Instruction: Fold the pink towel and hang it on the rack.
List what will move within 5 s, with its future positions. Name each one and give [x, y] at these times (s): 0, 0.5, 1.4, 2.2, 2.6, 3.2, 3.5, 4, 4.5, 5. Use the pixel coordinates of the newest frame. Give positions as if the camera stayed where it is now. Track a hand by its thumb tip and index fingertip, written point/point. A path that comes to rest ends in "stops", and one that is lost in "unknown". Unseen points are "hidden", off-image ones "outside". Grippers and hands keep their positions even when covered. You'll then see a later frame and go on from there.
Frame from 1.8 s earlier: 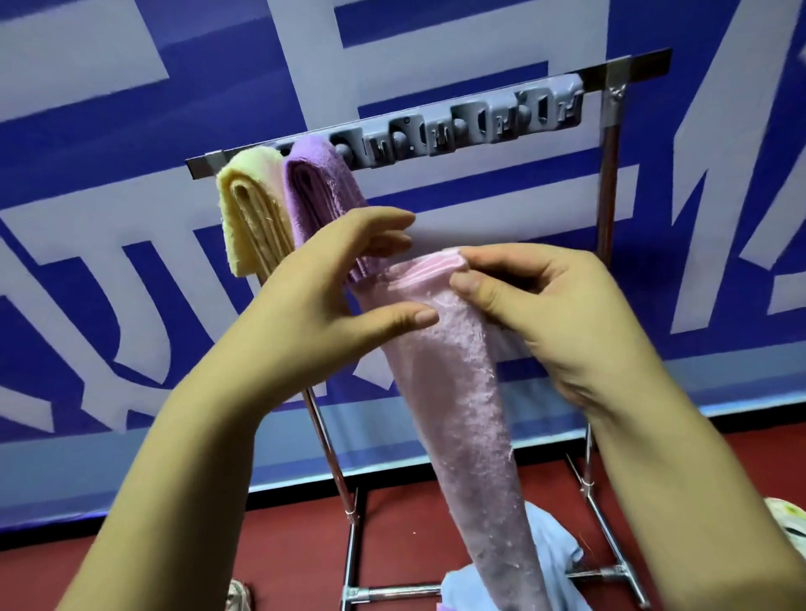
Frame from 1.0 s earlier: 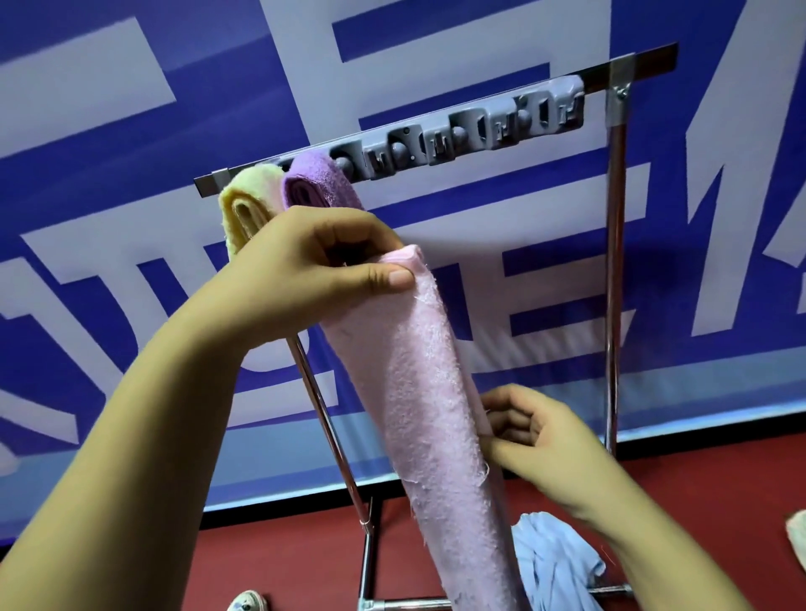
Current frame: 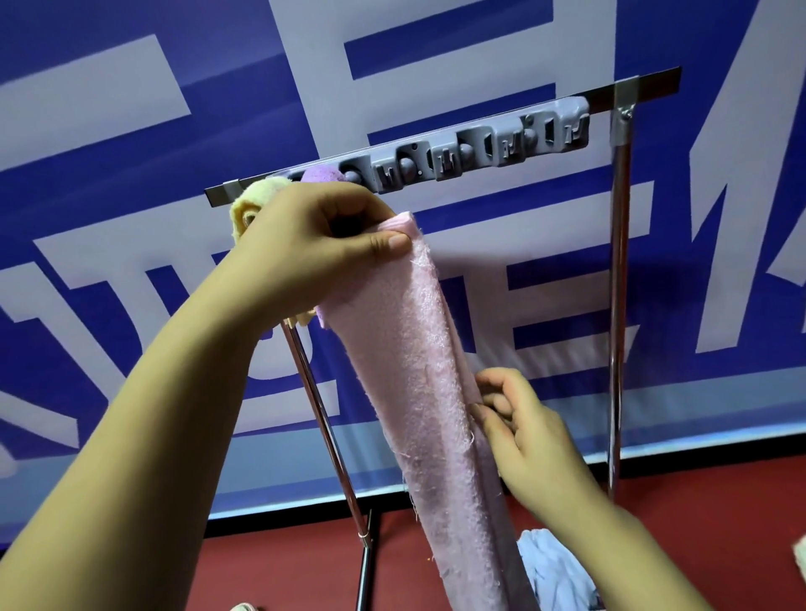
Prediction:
pink striped towel: [431, 409] [428, 408] [423, 414] [427, 434] [457, 537] [477, 514] [473, 533] [458, 507] [481, 531] [475, 506]
left hand: [412, 227]/[409, 225] [398, 214]/[391, 210] [370, 201]/[367, 198] [381, 201]/[375, 204] [404, 362]/[398, 337] [458, 472]/[436, 399] [459, 473]/[445, 417] [437, 495]/[415, 400] [464, 435]/[425, 354] [443, 451]/[394, 365]
right hand: [472, 405]/[465, 387] [492, 444]/[477, 452] [479, 451]/[483, 445] [478, 480]/[443, 477] [482, 437]/[456, 422] [495, 429]/[471, 423] [481, 445]/[473, 383] [465, 439]/[458, 367] [496, 453]/[484, 374] [490, 431]/[470, 358]

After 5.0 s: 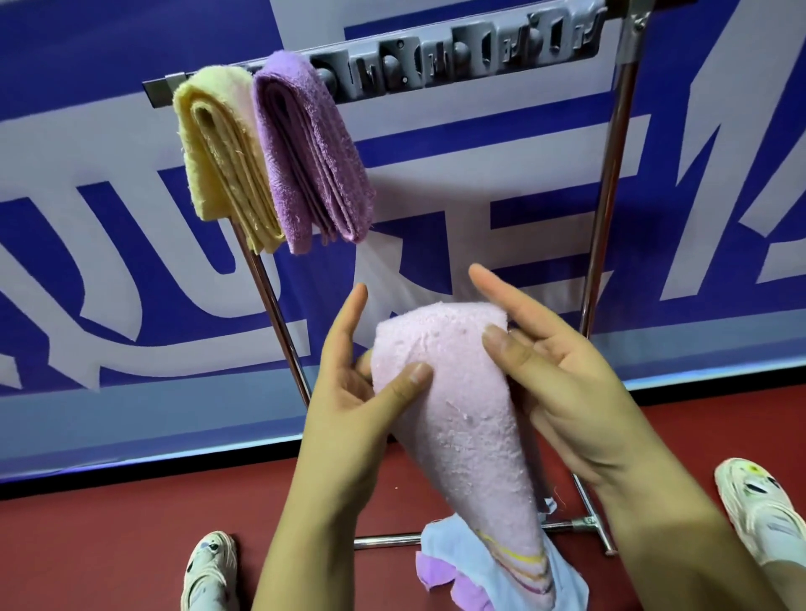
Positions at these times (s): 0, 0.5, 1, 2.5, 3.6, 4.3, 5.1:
pink striped towel: [463, 428] [455, 446] [457, 448] [412, 181] [363, 171] [393, 146] [385, 107]
left hand: [428, 375]/[377, 286] [432, 332]/[391, 264] [412, 353]/[369, 278] outside [275, 3]/[329, 33] outside [349, 46]/[355, 21]
right hand: [487, 349]/[465, 274] [464, 344]/[456, 278] [450, 353]/[432, 288] outside outside outside [492, 120]/[487, 103]

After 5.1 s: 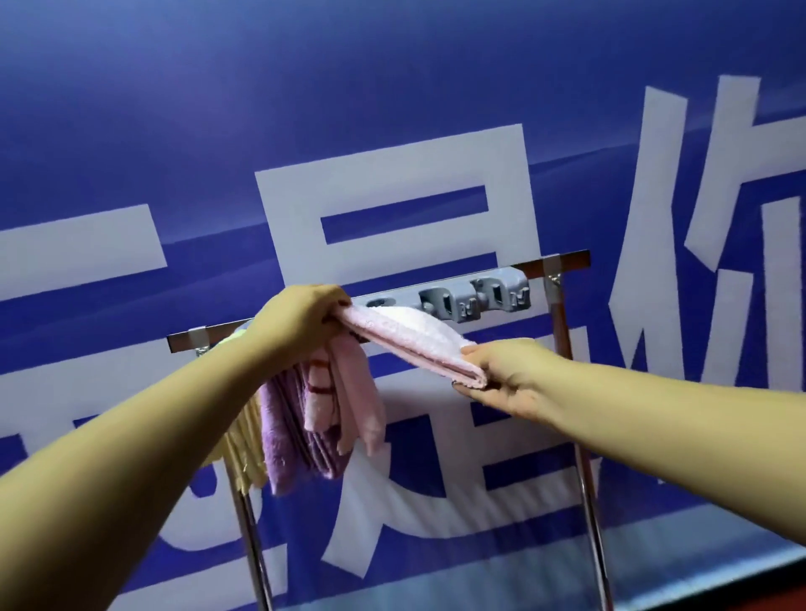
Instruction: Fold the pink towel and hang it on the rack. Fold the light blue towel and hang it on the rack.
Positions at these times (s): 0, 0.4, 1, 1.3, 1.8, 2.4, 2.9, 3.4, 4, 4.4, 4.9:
light blue towel: hidden hidden outside outside outside outside outside outside [447, 452] [440, 466] [478, 518]
left hand: [343, 324]/[347, 306] [349, 328]/[369, 318] [413, 485]/[381, 443] outside outside outside outside [424, 589]/[416, 541] [418, 428]/[427, 407] [409, 431]/[410, 406] [443, 432]/[439, 404]
right hand: [460, 372]/[454, 359] [439, 401]/[429, 383] [435, 472]/[427, 462] outside outside outside outside [453, 541]/[463, 545] [481, 524]/[446, 466] [460, 427]/[450, 432] [422, 436]/[432, 446]

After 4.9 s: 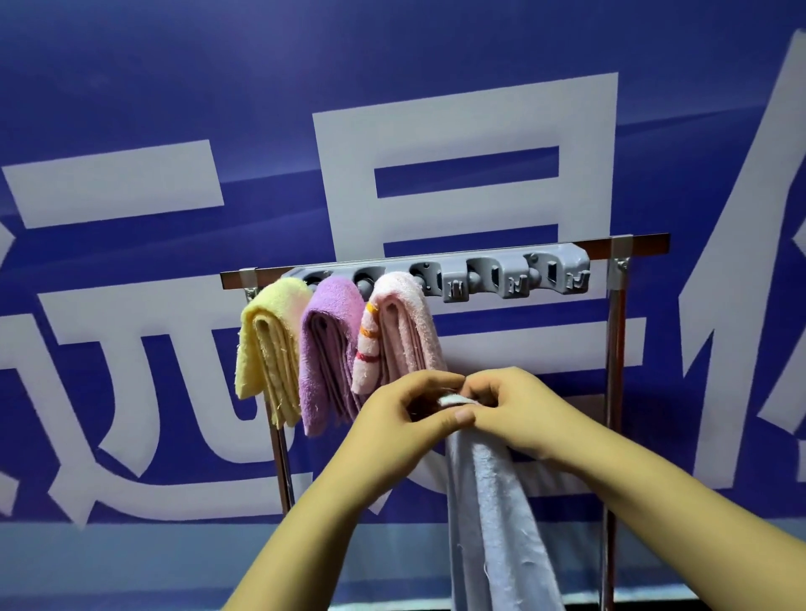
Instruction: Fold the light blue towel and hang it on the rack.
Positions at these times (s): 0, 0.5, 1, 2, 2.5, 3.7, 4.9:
light blue towel: [494, 517] outside outside outside outside outside [469, 572]
left hand: [470, 410]/[471, 382] [424, 403]/[429, 404] [282, 382]/[292, 391] [382, 452]/[386, 472] [456, 476]/[455, 484] [461, 588]/[449, 562] [355, 424]/[348, 431]
right hand: [449, 409]/[457, 420] [481, 497]/[467, 479] [576, 452]/[568, 453] [532, 428]/[524, 433] [459, 466]/[458, 466] [511, 430]/[487, 435] [573, 405]/[538, 400]

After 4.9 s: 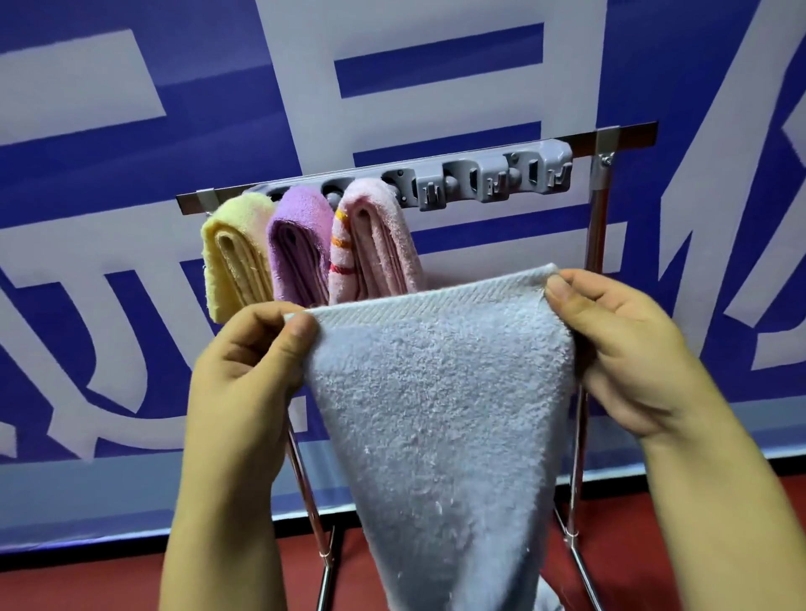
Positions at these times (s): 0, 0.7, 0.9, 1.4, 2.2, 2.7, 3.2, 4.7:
light blue towel: [443, 435] [464, 462] [467, 467] [461, 480] [463, 489] [473, 481] [459, 474] [450, 449]
left hand: [326, 318]/[320, 326] [385, 348]/[379, 369] [410, 350]/[401, 370] [430, 358]/[433, 365] [433, 361]/[437, 368] [434, 364]/[456, 350] [417, 364]/[401, 353] [443, 290]/[425, 277]
right hand: [549, 285]/[514, 285] [483, 326]/[472, 338] [456, 342]/[448, 342] [437, 355]/[425, 332] [442, 354]/[424, 326] [449, 360]/[441, 319] [467, 337]/[445, 329] [466, 441]/[475, 412]

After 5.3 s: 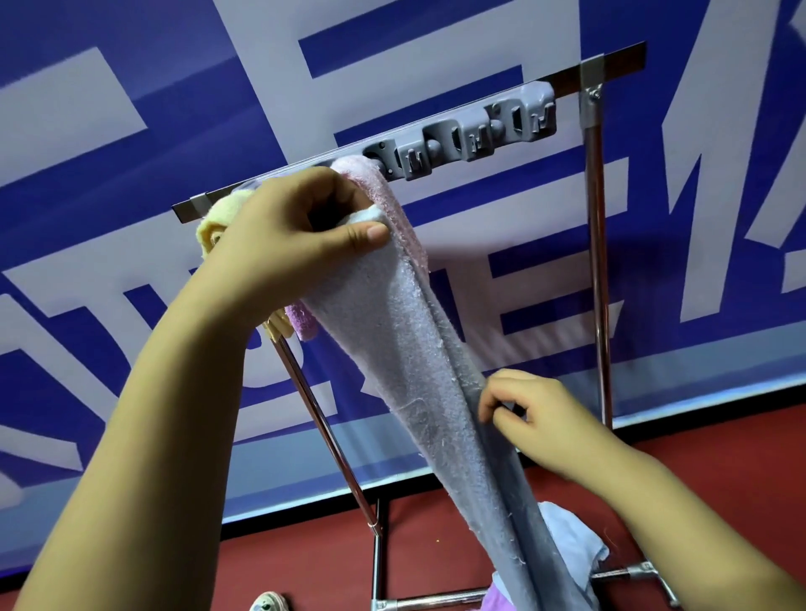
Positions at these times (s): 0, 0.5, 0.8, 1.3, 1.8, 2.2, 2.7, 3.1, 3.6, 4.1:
light blue towel: [443, 403] [439, 395] [440, 394] [434, 396] [466, 445] [491, 477] [471, 448] [474, 458] [482, 464] [465, 465]
left hand: [393, 219]/[371, 212] [391, 205]/[372, 196] [377, 205]/[358, 193] [378, 208]/[361, 196] [405, 299]/[390, 288] [407, 360]/[433, 389] [445, 398]/[403, 340] [435, 383]/[410, 329] [457, 398]/[406, 320] [433, 371]/[392, 316]
right hand: [502, 415]/[478, 425] [470, 407]/[487, 412] [483, 401]/[501, 404] [483, 446]/[442, 444] [482, 433]/[466, 415] [483, 372]/[458, 361] [479, 369]/[449, 359] [485, 353]/[457, 329] [498, 369]/[482, 316] [470, 345]/[440, 320]

